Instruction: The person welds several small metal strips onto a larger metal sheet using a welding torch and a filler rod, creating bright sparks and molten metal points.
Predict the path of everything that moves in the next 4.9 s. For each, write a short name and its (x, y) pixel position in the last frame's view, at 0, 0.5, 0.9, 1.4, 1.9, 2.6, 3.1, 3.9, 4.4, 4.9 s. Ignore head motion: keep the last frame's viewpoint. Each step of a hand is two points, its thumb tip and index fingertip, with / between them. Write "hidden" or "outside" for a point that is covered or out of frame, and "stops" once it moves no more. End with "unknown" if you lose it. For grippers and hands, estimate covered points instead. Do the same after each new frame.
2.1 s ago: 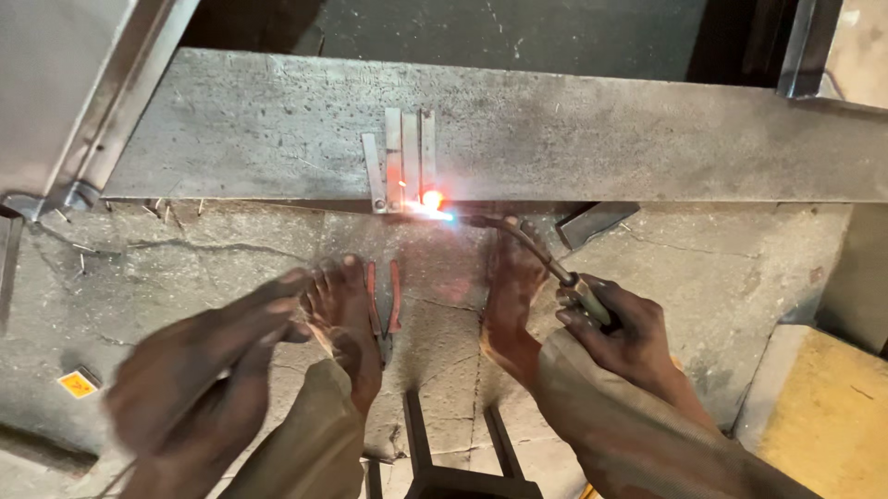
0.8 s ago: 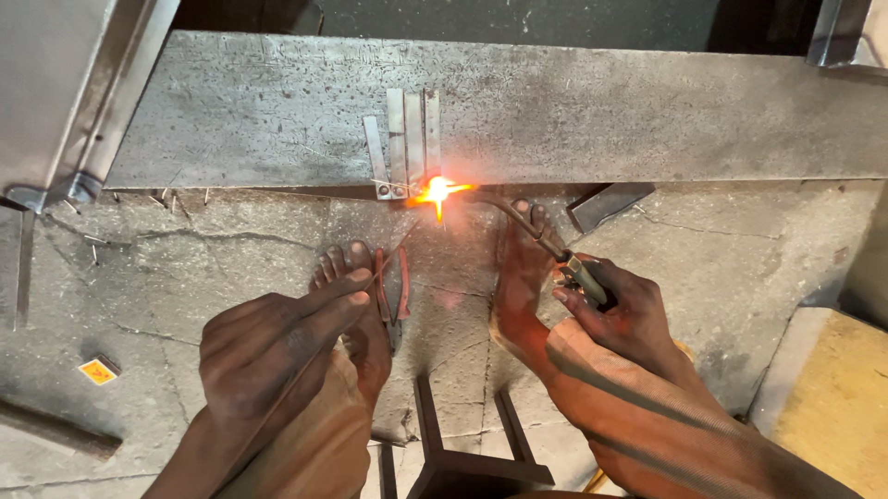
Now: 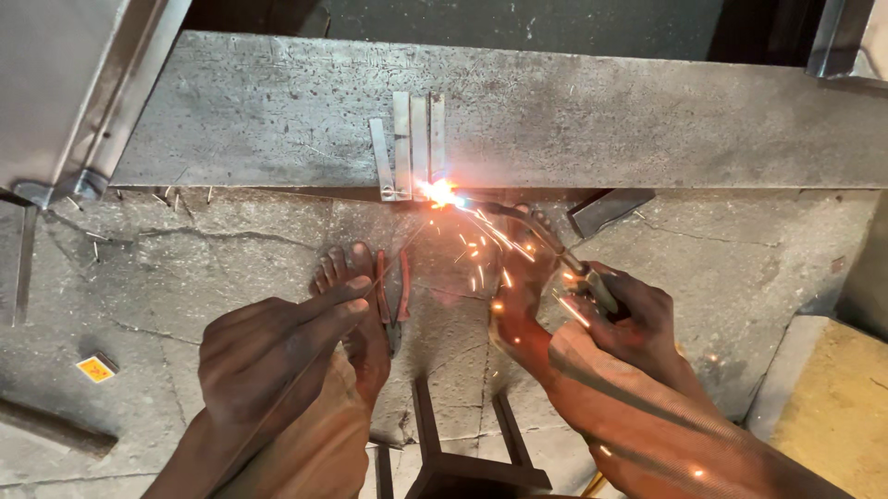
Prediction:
gas welding torch: (577, 268) (493, 263) (424, 265) (433, 252) (353, 283) (289, 306) (145, 385) (43, 454) outside outside
thin copper-coloured filler rod: (325, 344) (168, 362) (17, 379) outside outside outside outside hidden hidden hidden
left hand: (334, 325)/(352, 300) (187, 346)/(197, 307) (54, 357)/(46, 318) (43, 321)/(31, 296) outside outside outside unknown
right hand: (567, 300)/(583, 268) (489, 299)/(505, 261) (418, 301)/(435, 262) (428, 290)/(443, 249) (346, 323)/(360, 279) (288, 344)/(293, 301) (147, 424)/(140, 386) (55, 496)/(45, 461) outside outside

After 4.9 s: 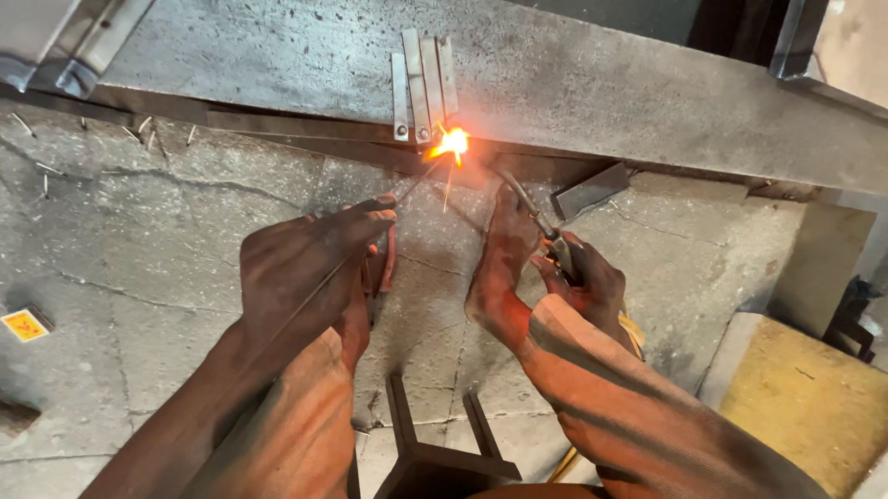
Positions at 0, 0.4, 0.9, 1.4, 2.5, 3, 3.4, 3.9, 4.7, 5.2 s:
gas welding torch: (551, 234) (552, 232) (561, 228) (562, 231) (684, 202) (616, 208) (578, 227) (588, 232) stops
thin copper-coloured filler rod: (327, 274) (339, 275) (346, 268) (351, 266) (344, 261) (326, 250) (317, 258) (344, 260) (350, 257) (354, 259)
left hand: (360, 247)/(381, 219) (369, 244)/(393, 222) (379, 235)/(399, 211) (382, 233)/(404, 210) (371, 237)/(375, 213) (363, 241)/(372, 236) (376, 224)/(382, 207) (402, 222)/(416, 201) (409, 212)/(420, 191) (418, 211)/(428, 192)
right hand: (534, 258)/(557, 232) (535, 259)/(560, 231) (546, 257)/(572, 231) (543, 257)/(570, 229) (661, 268)/(695, 232) (606, 260)/(638, 215) (572, 263)/(588, 234) (575, 267)/(594, 236) (579, 263)/(599, 231) (581, 265)/(594, 241)

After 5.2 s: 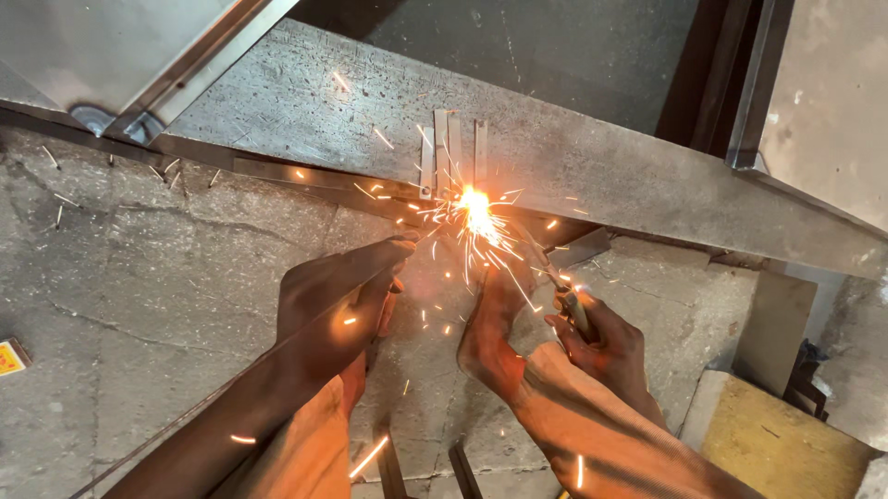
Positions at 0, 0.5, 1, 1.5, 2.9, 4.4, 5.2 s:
gas welding torch: (563, 287) (561, 287) (591, 273) (570, 329) (585, 278) (577, 277) (571, 297)
thin copper-coloured filler rod: (327, 312) (332, 310) (340, 308) (344, 296) (365, 297) (368, 289) (364, 298)
left hand: (395, 265)/(405, 247) (399, 266)/(414, 247) (394, 278)/(407, 250) (373, 277)/(378, 253) (428, 259)/(437, 239) (442, 266)/(448, 251) (416, 268)/(424, 256)
right hand: (551, 321)/(564, 298) (551, 319)/(564, 298) (573, 309)/(591, 282) (609, 368)/(645, 305) (583, 321)/(593, 291) (577, 319)/(590, 293) (570, 334)/(581, 306)

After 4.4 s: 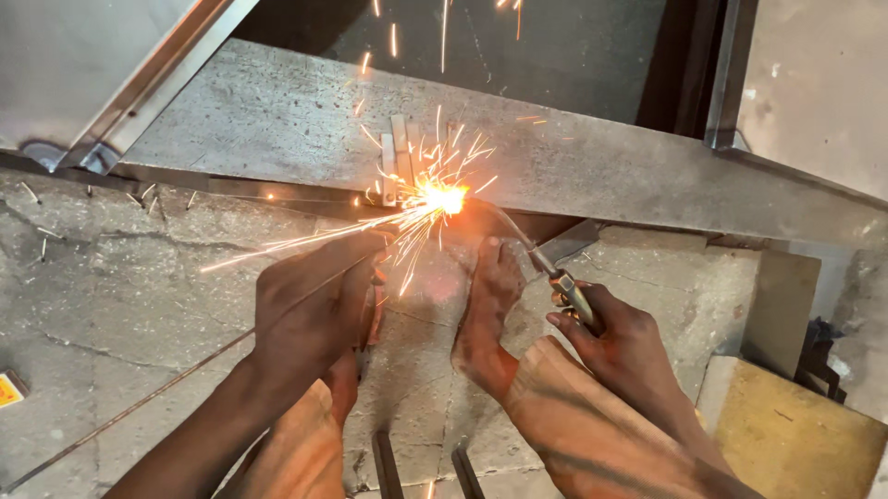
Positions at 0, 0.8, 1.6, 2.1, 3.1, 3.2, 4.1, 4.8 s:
gas welding torch: (552, 272) (552, 293) (542, 290) (544, 287) (542, 281) (542, 280) (546, 278) (551, 272)
left hand: (380, 273)/(382, 256) (357, 278)/(364, 264) (359, 278)/(369, 266) (361, 277)/(370, 262) (355, 265)/(361, 252) (354, 264)/(360, 251) (357, 262)/(361, 249) (356, 260)/(365, 245)
right hand: (554, 318)/(568, 289) (552, 334)/(563, 303) (541, 331)/(552, 302) (540, 326)/(554, 296) (538, 322)/(552, 290) (538, 321)/(550, 289) (544, 319)/(558, 287) (548, 313)/(560, 281)

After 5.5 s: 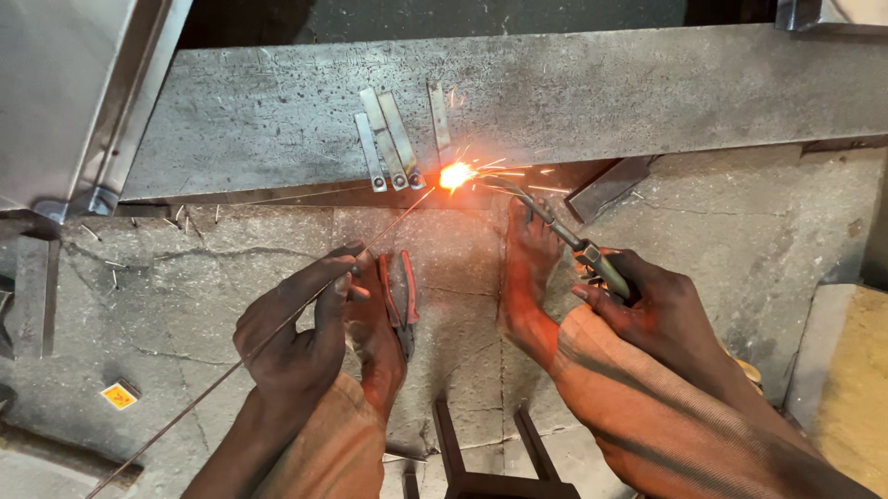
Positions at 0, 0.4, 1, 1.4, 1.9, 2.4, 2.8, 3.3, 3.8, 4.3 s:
gas welding torch: (579, 245) (580, 241) (561, 229) (572, 224) (568, 226) stops
thin copper-coloured filler rod: (286, 324) (281, 325) (224, 290) (233, 291) (235, 293) (205, 265) (203, 253) (201, 254) (190, 53) (232, 28)
left hand: (343, 275)/(346, 260) (339, 276)/(342, 260) (296, 238)/(300, 222) (313, 241)/(308, 220) (314, 240)/(312, 225) (279, 225)/(262, 211) (273, 220)/(264, 206) (276, 223)/(261, 210) (289, 89)/(278, 93) (347, 93)/(330, 82)
right hand: (579, 293)/(592, 257) (579, 288)/(592, 253) (570, 277)/(578, 239) (577, 269)/(585, 233) (574, 269)/(577, 235) (565, 269)/(571, 236) (566, 268)/(574, 234) (571, 256)/(572, 233) stops

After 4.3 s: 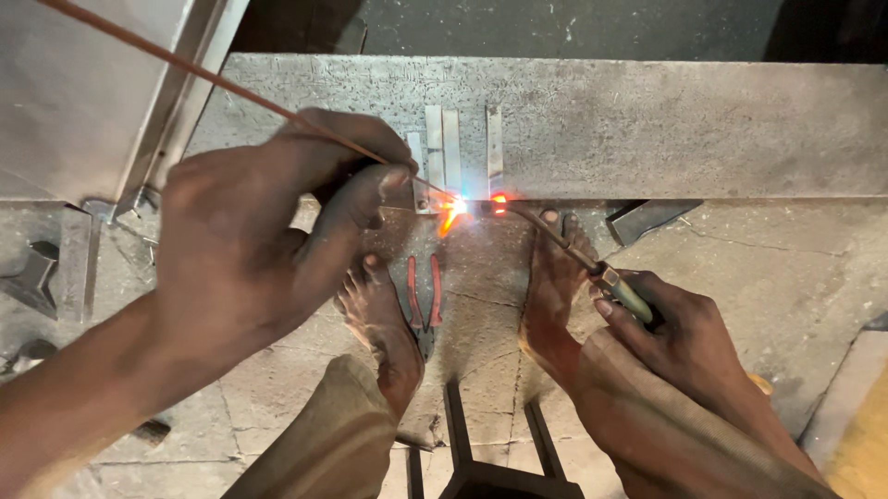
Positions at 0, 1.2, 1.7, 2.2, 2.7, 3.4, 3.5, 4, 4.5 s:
thin copper-coloured filler rod: (277, 109) (341, 113) (326, 115) (353, 129) (358, 126) (362, 120) (370, 115) (377, 107) (382, 106)
left hand: (392, 176)/(376, 166) (415, 188)/(405, 172) (403, 171)/(382, 158) (412, 179)/(406, 167) (418, 189)/(418, 164) (415, 177)/(411, 172) (418, 177)/(410, 172) (423, 180)/(407, 177) (427, 171)/(421, 155)

